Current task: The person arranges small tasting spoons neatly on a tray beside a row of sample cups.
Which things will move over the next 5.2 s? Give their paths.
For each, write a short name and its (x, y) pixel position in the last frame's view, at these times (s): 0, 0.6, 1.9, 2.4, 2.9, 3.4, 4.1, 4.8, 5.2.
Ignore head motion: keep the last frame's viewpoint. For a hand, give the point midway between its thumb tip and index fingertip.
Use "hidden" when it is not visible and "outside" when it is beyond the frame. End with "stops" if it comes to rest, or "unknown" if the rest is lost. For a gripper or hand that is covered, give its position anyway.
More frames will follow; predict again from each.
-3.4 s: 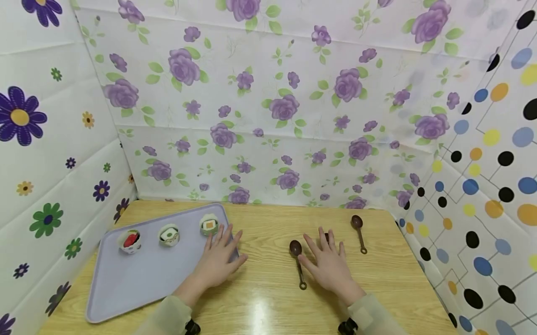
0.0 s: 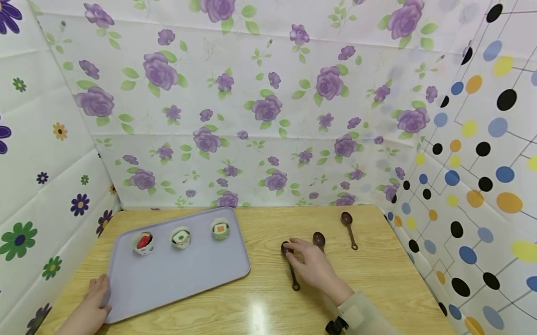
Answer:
lavender plastic tray: (177, 262) (199, 256) (210, 253) stops
left hand: (110, 291) (134, 272) (151, 273) stops
right hand: (283, 247) (286, 247) (291, 256) (289, 265) stops

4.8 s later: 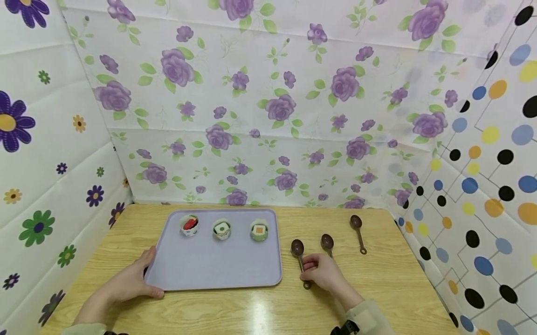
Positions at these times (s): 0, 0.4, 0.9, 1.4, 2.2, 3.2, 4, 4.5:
dark brown spoon: (301, 262) (301, 263) (300, 262) (298, 258) (266, 256) (212, 250) (204, 241) (203, 238)
right hand: (298, 266) (298, 267) (297, 266) (294, 262) (263, 260) (209, 255) (200, 245) (199, 241)

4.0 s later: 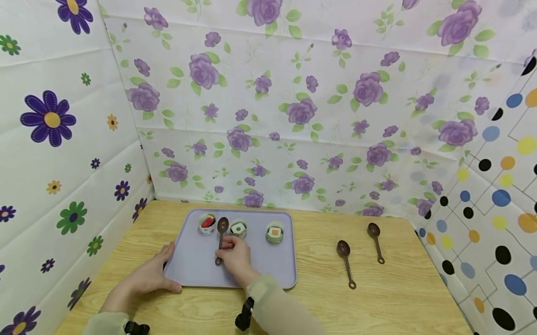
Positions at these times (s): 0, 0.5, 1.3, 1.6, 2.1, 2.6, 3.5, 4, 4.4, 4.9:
right hand: (216, 244) (216, 240) (216, 241) (216, 241) (215, 242) (217, 239) (217, 238) (225, 240) (236, 241) (268, 239)

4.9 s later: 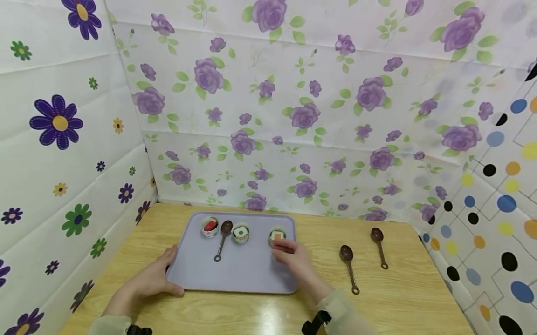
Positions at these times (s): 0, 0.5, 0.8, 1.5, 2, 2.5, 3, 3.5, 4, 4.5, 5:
right hand: (270, 243) (303, 245) (326, 251) (354, 262) (349, 264) (346, 267) stops

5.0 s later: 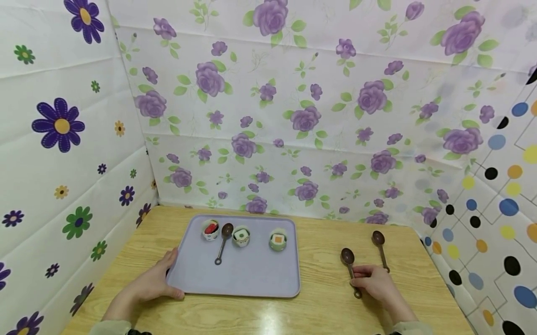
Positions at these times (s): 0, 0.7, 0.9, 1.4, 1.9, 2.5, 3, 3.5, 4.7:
dark brown spoon: (352, 271) (352, 271) (352, 272) (353, 271) (354, 270) (355, 270) (352, 268) (336, 268) (302, 263)
right hand: (346, 272) (346, 273) (346, 272) (347, 271) (348, 271) (349, 271) (345, 268) (330, 268) (297, 263)

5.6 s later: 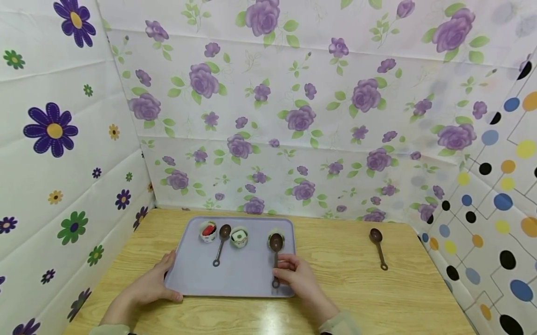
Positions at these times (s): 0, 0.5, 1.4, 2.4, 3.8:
dark brown spoon: (276, 259) (265, 255) (258, 249) (253, 244) (254, 243)
right hand: (271, 261) (261, 257) (254, 251) (251, 244) (247, 248)

